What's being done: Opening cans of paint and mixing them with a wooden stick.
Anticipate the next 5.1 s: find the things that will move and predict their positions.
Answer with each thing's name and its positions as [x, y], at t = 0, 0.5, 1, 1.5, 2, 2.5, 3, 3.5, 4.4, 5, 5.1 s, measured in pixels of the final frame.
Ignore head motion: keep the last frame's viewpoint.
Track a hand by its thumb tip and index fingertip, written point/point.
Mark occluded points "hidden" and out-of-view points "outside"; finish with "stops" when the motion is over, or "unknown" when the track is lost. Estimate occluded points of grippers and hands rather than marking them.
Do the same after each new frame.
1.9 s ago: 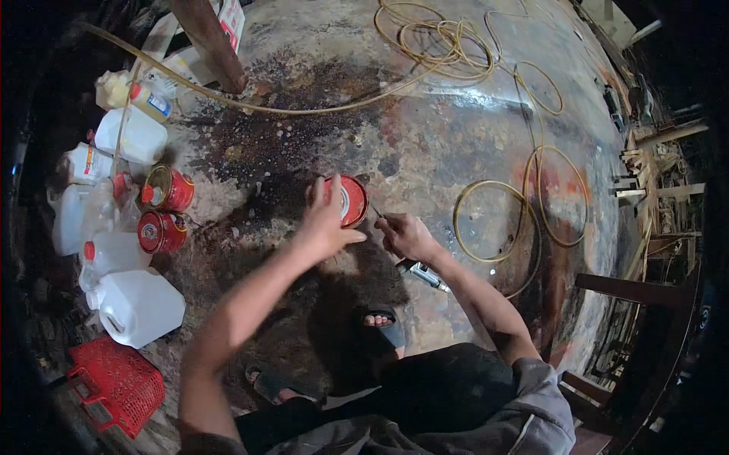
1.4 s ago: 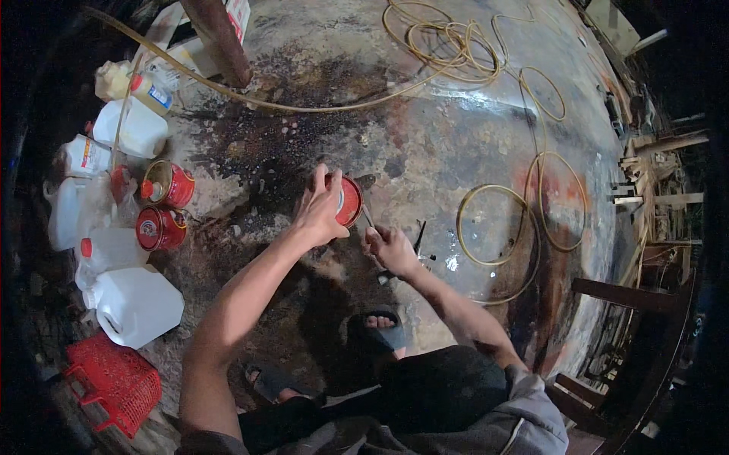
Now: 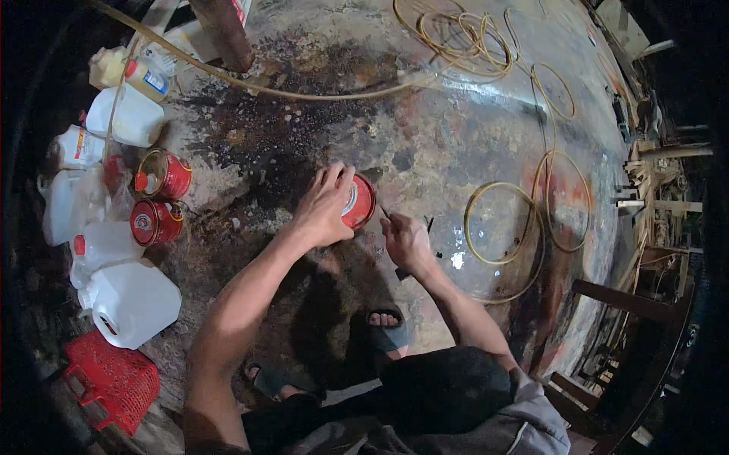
red can lid with silver underside: [351, 200] [351, 200] [350, 200] [351, 198] [349, 198] [350, 191] [349, 196] [341, 190] [221, 239] stops
T-handled metal prying tool: [387, 216] [385, 216] [383, 208] [384, 194] [382, 188] [377, 234] [373, 238] [374, 240] [395, 244] [408, 250] [411, 239]
left hand: [345, 228]/[350, 167] [346, 231]/[350, 167] [344, 232]/[350, 169] [344, 229]/[352, 165] [345, 230]/[350, 163] [353, 225]/[346, 161] [349, 228]/[346, 165] [339, 224]/[348, 167] [193, 238]/[225, 223] [195, 247]/[210, 249] [191, 247]/[186, 242]
right hand: [383, 222]/[389, 229] [378, 227]/[385, 231] [384, 223]/[386, 206] [388, 195]/[393, 205] [390, 201]/[388, 193] [375, 254]/[374, 244] [372, 257]/[375, 247] [373, 251]/[376, 250] [390, 253]/[392, 256] [399, 259]/[400, 264] [398, 243]/[397, 247]

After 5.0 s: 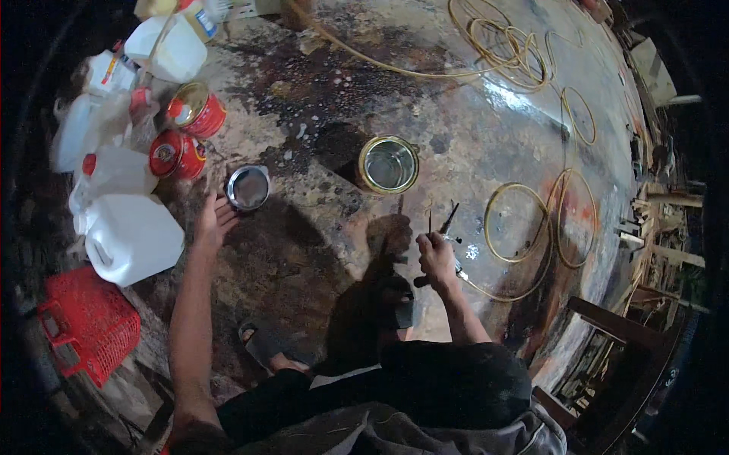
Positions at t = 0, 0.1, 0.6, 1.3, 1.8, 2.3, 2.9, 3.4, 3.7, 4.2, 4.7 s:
red paint can with gold rim: [386, 165] [386, 165] [380, 171] [403, 183] [400, 190] [385, 191] [378, 158] [388, 167] [377, 160] [394, 176] [392, 181]
T-handled metal prying tool: [431, 230] [435, 220] [415, 187] [415, 242] [424, 240] [439, 202] [408, 242] [396, 264] stops
left hand: [211, 191]/[225, 198] [209, 189]/[205, 183] [354, 155]/[360, 148] [381, 170]/[384, 150] [370, 181]/[367, 156] [346, 184]/[349, 163] [354, 174]/[325, 140] [343, 180]/[345, 158] [332, 178]/[337, 153] [366, 192]/[341, 155] [368, 198]/[342, 163]
right hand: [420, 237]/[419, 243] [423, 221]/[420, 225] [409, 182]/[403, 172] [424, 196]/[409, 188] [425, 202]/[413, 198] [438, 201]/[413, 197] [402, 245]/[396, 252] [390, 271]/[396, 276] [390, 270]/[396, 276] [392, 270]/[394, 271] [392, 269]/[395, 270]

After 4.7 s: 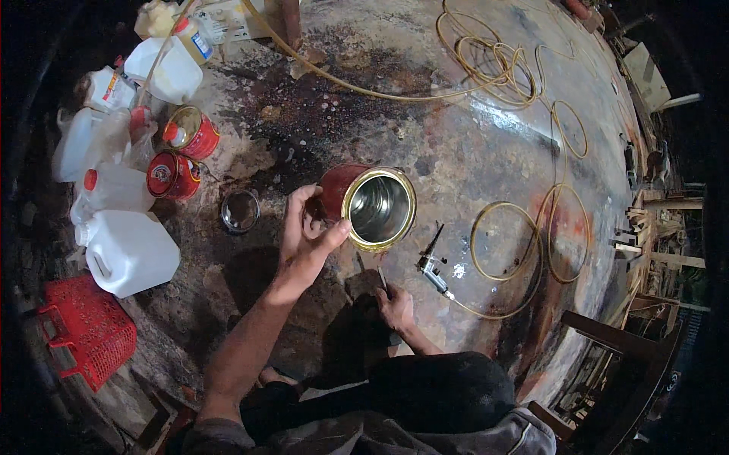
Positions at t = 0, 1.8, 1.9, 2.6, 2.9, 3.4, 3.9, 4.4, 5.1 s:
red paint can with gold rim: [370, 206] [333, 195] [335, 195] [371, 199] [369, 210] [363, 213] stops
T-handled metal prying tool: [384, 282] [418, 270] [420, 268] [453, 271] [423, 272] [415, 265] [394, 269] [329, 277] [337, 277]
left hand: [344, 223]/[323, 189] [298, 206]/[300, 208] [300, 205]/[302, 206] [343, 207]/[342, 200] [349, 217]/[345, 202] [317, 230]/[313, 217] [317, 265]/[314, 261] [213, 239]/[197, 224] [184, 182]/[153, 148]
right hand: [378, 290]/[382, 290] [405, 278]/[410, 277] [409, 277]/[416, 275] [446, 270]/[457, 266] [415, 279]/[417, 281] [412, 272]/[413, 272] [393, 277]/[395, 279] [330, 292]/[331, 283] [341, 300]/[340, 288]

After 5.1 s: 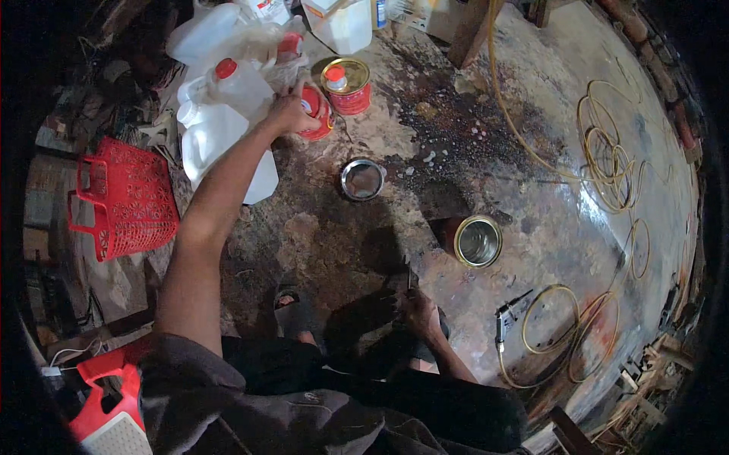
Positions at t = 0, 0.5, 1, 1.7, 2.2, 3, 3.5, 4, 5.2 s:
red paint can with gold rim: [313, 115] [325, 187] [404, 242] [404, 243] [398, 242] [403, 244] [402, 243] stops
red can lid with silver underside: [306, 106] [316, 180] [403, 241] [403, 241] [397, 242] [402, 243] [401, 241] [399, 238] [396, 237]
T-handled metal prying tool: [410, 281] [405, 294] [430, 290] [427, 285] [434, 295] [434, 288] [428, 285] [423, 279] [420, 267]
left hand: [316, 124]/[298, 77] [316, 204]/[320, 150] [397, 270]/[416, 217] [410, 267]/[421, 225] [379, 242]/[363, 250] [389, 272]/[422, 222] [390, 270]/[421, 219] [397, 269]/[421, 218] [398, 266]/[416, 215]
right hand: [404, 302]/[407, 292] [406, 310]/[408, 296] [432, 303]/[433, 300] [431, 305]/[433, 300] [434, 318]/[436, 308] [437, 311]/[436, 303] [436, 304]/[439, 302] [430, 300]/[429, 293] [416, 289]/[421, 269]

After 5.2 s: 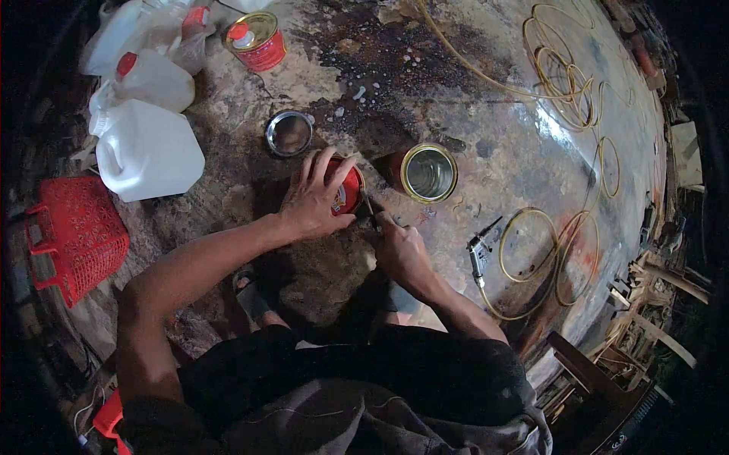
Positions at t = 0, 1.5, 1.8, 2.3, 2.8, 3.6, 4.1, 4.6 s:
red paint can with gold rim: [338, 188] [331, 191] [329, 185] [323, 183] [321, 182] [315, 176] [315, 176] [311, 180]
red can lid with silver underside: [336, 187] [329, 189] [327, 183] [320, 181] [317, 180] [312, 173] [311, 173] [302, 176]
T-handled metal prying tool: [371, 214] [367, 199] [364, 195] [359, 190] [356, 184] [348, 182] [351, 175] [339, 172]
left hand: [346, 217]/[353, 157] [326, 218]/[353, 158] [339, 215]/[321, 144] [323, 214]/[329, 146] [303, 209]/[341, 148] [309, 207]/[326, 141] [299, 204]/[336, 143] [298, 210]/[313, 143]
right hand: [372, 238]/[374, 216] [376, 226]/[379, 216] [377, 221]/[375, 205] [369, 215]/[370, 206] [367, 207]/[365, 199] [359, 204]/[360, 197] [363, 200]/[364, 191] [350, 187]/[347, 179]

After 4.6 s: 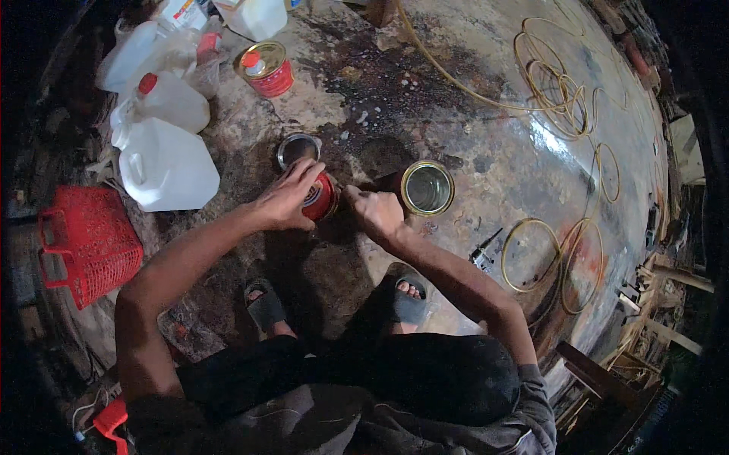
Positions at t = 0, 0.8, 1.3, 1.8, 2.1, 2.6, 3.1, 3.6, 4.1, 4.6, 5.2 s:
red paint can with gold rim: [425, 188] [425, 188] [425, 188] [425, 189] [424, 189] [441, 190] [389, 171] [280, 138] [256, 143] [248, 145] [308, 126]
red can lid with silver underside: [311, 193] [248, 160] [239, 195] stops
T-handled metal prying tool: [345, 190] [373, 237] [372, 247] stops
left hand: [307, 226]/[321, 163] [236, 153]/[263, 148] [207, 191]/[234, 200] [359, 234]/[357, 220] [386, 170]/[381, 178] [403, 174]/[402, 162] [367, 169]/[341, 120] [261, 138]/[240, 98] [239, 142]/[219, 101] [231, 147]/[216, 106] [293, 116]/[276, 85]
right hand: [355, 204]/[352, 197] [378, 250]/[383, 241] [456, 222]/[450, 225] [453, 192]/[444, 190] [446, 197]/[436, 199] [456, 200]/[445, 192] [422, 224]/[401, 231] [404, 258]/[392, 265] [405, 257]/[395, 265] [403, 258]/[396, 265] [375, 137]/[372, 141]

